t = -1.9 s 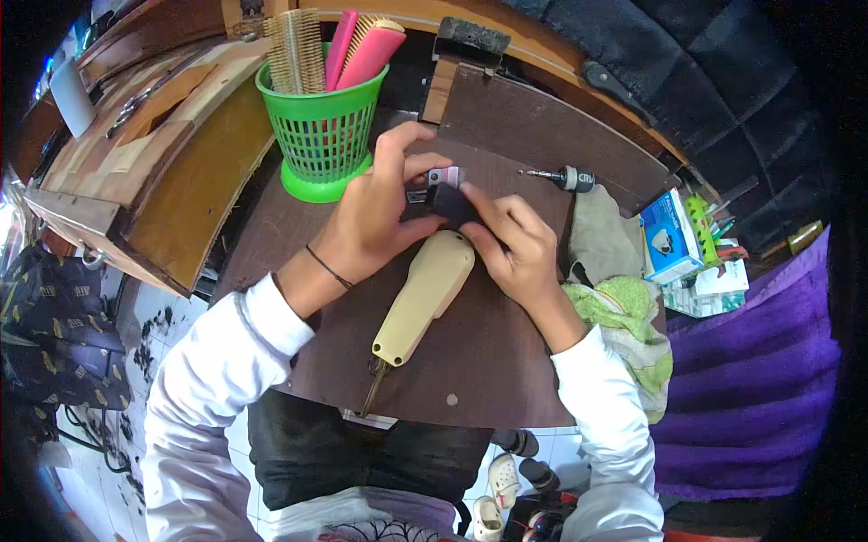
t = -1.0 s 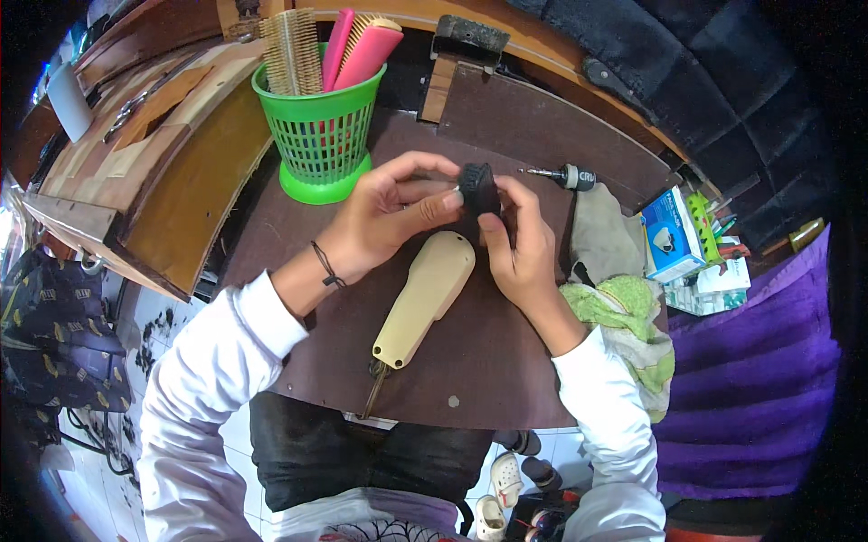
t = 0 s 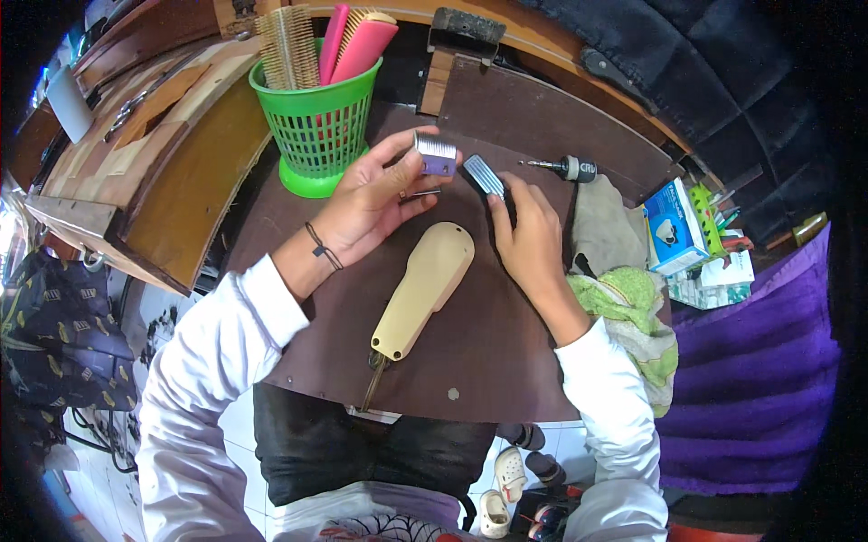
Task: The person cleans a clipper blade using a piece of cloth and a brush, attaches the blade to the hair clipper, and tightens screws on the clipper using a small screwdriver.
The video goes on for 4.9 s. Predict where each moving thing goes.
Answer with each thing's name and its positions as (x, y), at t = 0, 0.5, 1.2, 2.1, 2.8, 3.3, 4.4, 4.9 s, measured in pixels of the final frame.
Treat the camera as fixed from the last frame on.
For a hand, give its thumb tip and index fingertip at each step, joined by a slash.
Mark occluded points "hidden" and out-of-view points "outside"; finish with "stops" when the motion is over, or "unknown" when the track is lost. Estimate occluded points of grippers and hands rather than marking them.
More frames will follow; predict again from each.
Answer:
metal clipper blade: (435, 154) (421, 152) hidden (439, 171) (454, 189) hidden hidden hidden
small black cleaning brush: (486, 178) (466, 173) hidden (460, 170) stops
brown cloth piece: (161, 103) (161, 103) (180, 122) (469, 196) (479, 212) (486, 191) (471, 214) (456, 225)
left hand: (412, 160)/(433, 142) (403, 153)/(420, 152) (406, 168)/(420, 146) (433, 186)/(451, 173) (452, 217)/(450, 189) (447, 222)/(446, 190) (449, 210)/(459, 188) (442, 207)/(449, 191)
right hand: (496, 200)/(505, 176) (478, 198)/(485, 165) (202, 109)/(166, 108) (501, 183)/(494, 163) (480, 209)/(486, 193) (509, 189)/(502, 182) (477, 209)/(480, 201) (462, 226)/(463, 226)

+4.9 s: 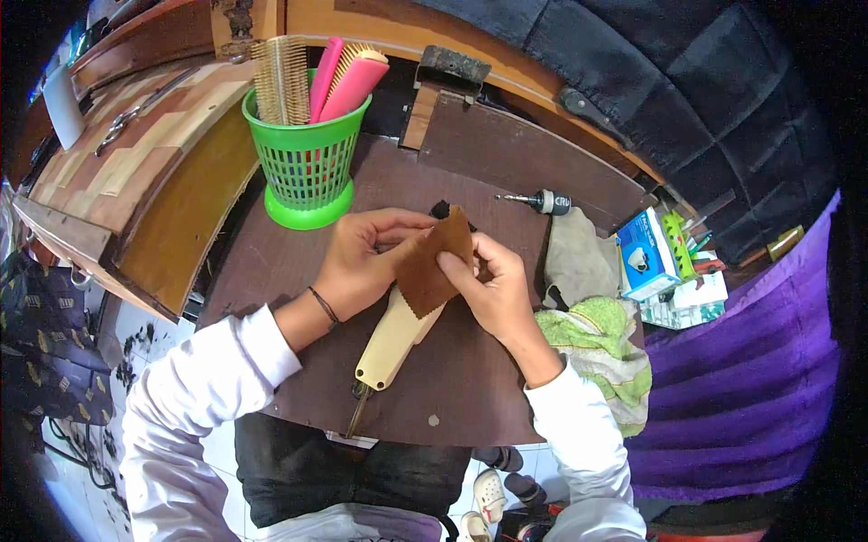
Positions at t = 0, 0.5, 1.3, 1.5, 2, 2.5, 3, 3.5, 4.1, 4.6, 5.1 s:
brown cloth piece: (437, 262) (466, 247) (453, 250) (459, 248) (458, 256) (446, 249) (460, 249) (474, 244) (472, 252) (468, 251) (458, 253)
left hand: (426, 247)/(433, 231) (438, 258)/(446, 238) (437, 264)/(443, 232) (438, 266)/(442, 237) (442, 265)/(445, 235) (437, 265)/(436, 238) (437, 263)/(438, 236) (442, 272)/(441, 222) (445, 288)/(454, 226) (437, 271)/(437, 210) (438, 278)/(448, 221)
right hand: (444, 265)/(445, 264) (459, 250)/(461, 250) (465, 243)/(461, 251) (490, 222)/(492, 222) (467, 244)/(459, 248) (461, 243)/(455, 243) (463, 242)/(453, 244) (476, 238)/(459, 257) (477, 241)/(464, 236) (490, 239)/(463, 233) (451, 261)/(450, 256)

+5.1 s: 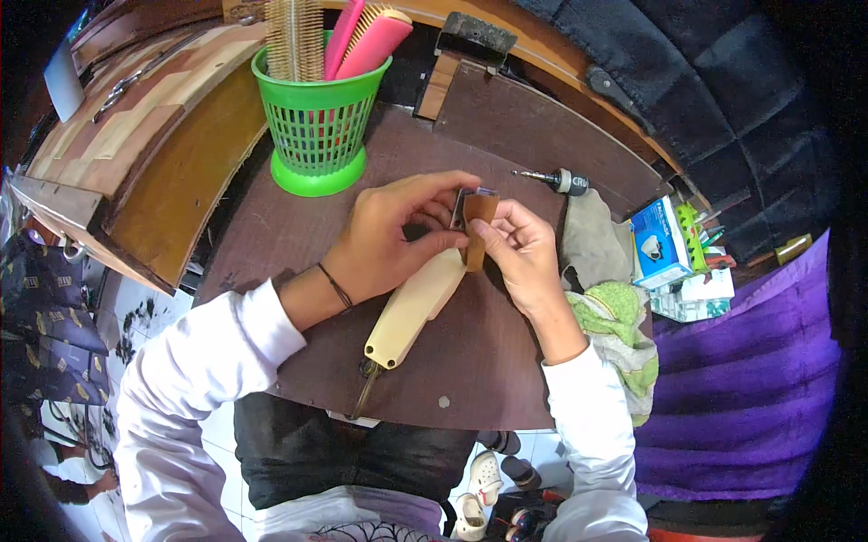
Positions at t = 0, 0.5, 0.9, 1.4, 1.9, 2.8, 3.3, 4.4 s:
metal clipper blade: (461, 209) (467, 218) (470, 213) (475, 209) (457, 190) (456, 192) (467, 190) (466, 206)
brown cloth piece: (479, 224) (485, 227) (495, 220) (501, 200) (500, 204) (476, 210) (485, 213) (477, 230)
left hand: (457, 249)/(472, 188) (451, 258)/(479, 195) (459, 259)/(479, 192) (460, 255)/(472, 188) (451, 229)/(462, 170) (447, 213)/(447, 171) (456, 224)/(451, 216) (452, 219)/(449, 206)
right hand: (471, 232)/(470, 227) (490, 216)/(486, 239) (503, 207)/(485, 217) (516, 200)/(495, 200) (519, 201)/(499, 200) (467, 232)/(459, 224) (487, 224)/(463, 219) (484, 222)/(477, 215)

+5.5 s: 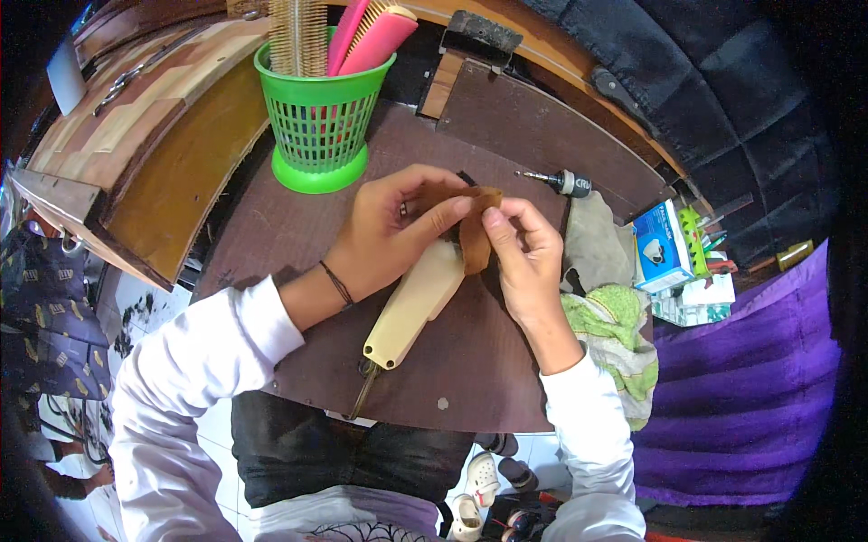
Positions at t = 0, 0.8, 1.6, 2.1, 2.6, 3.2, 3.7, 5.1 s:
metal clipper blade: hidden (479, 214) hidden hidden (481, 192) hidden hidden hidden
brown cloth piece: (476, 226) (484, 212) (472, 215) (464, 204) (475, 209) (468, 214) (465, 213) (472, 208)
left hand: (463, 210)/(466, 198) (458, 211)/(470, 207) (463, 225)/(465, 208) (453, 198)/(455, 201) (463, 211)/(475, 204) (460, 207)/(467, 206) (462, 203)/(463, 171) (447, 203)/(459, 192)
right hand: (489, 221)/(480, 210) (504, 214)/(494, 202) (482, 223)/(474, 217) (483, 216)/(492, 189) (498, 217)/(506, 190) (474, 238)/(498, 200) (472, 239)/(499, 198) (473, 231)/(482, 220)

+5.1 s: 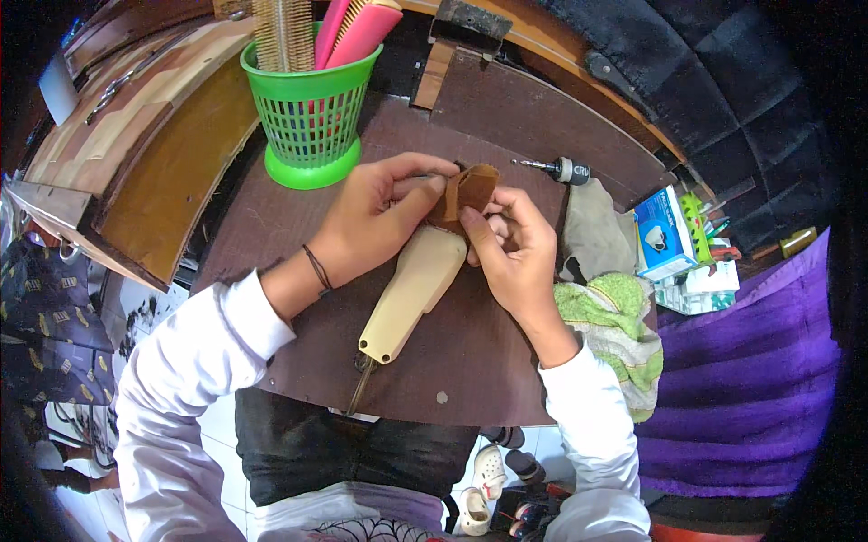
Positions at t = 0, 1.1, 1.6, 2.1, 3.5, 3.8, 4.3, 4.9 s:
left hand: (438, 191)/(451, 181) (454, 225)/(454, 205) (454, 221)/(445, 206) (462, 215)/(444, 201) (456, 210)/(451, 230) (461, 213)/(461, 224) (458, 212)/(461, 218) (449, 193)/(455, 205)
right hand: (466, 220)/(475, 208) (458, 234)/(470, 215) (459, 243)/(470, 223) (467, 228)/(470, 209) (483, 208)/(471, 206) (482, 215)/(471, 211) (481, 217)/(471, 216) (470, 225)/(467, 215)

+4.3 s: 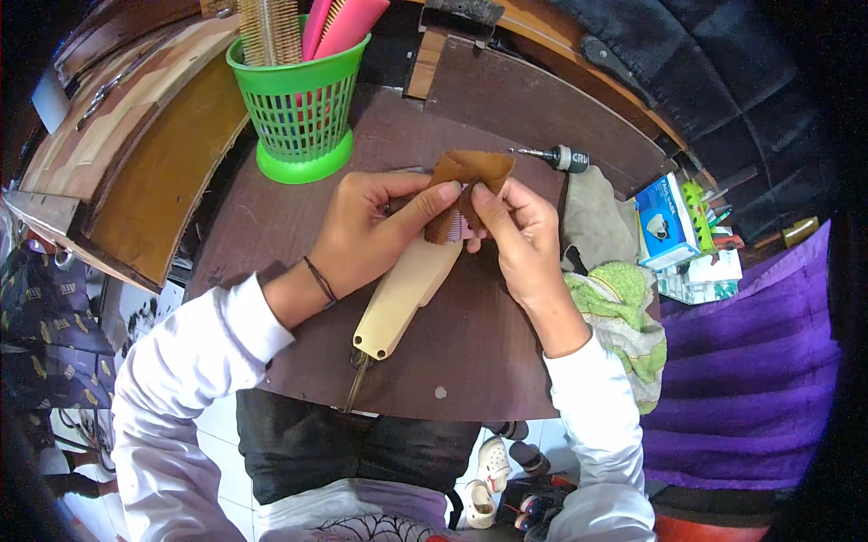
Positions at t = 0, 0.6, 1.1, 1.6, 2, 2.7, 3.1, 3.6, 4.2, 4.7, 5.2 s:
metal clipper blade: (457, 224) (447, 215) (459, 202) (456, 230) (463, 208) (467, 233) (448, 222) (443, 224) (441, 202) (447, 195) (461, 201)
brown cloth piece: (468, 186) (458, 174) (471, 174) (460, 187) (469, 181) (469, 198) (455, 193) (454, 191) (449, 170) (453, 172) (468, 176)
left hand: (450, 201)/(454, 208) (440, 183)/(447, 195) (443, 189)/(451, 196) (447, 202)/(452, 201) (450, 199)/(456, 202) (455, 214)/(454, 211) (444, 199)/(446, 207) (438, 193)/(443, 200) (434, 180)/(440, 177) (436, 179)/(444, 173) (447, 197)/(454, 190)
right hand: (474, 207)/(464, 206) (464, 214)/(461, 205) (507, 195)/(482, 183) (472, 205)/(462, 204) (486, 198)/(470, 205) (468, 212)/(466, 204) (471, 203)/(459, 207) (462, 212)/(455, 211) (479, 200)/(457, 205) (472, 219)/(458, 209) (470, 201)/(462, 208)

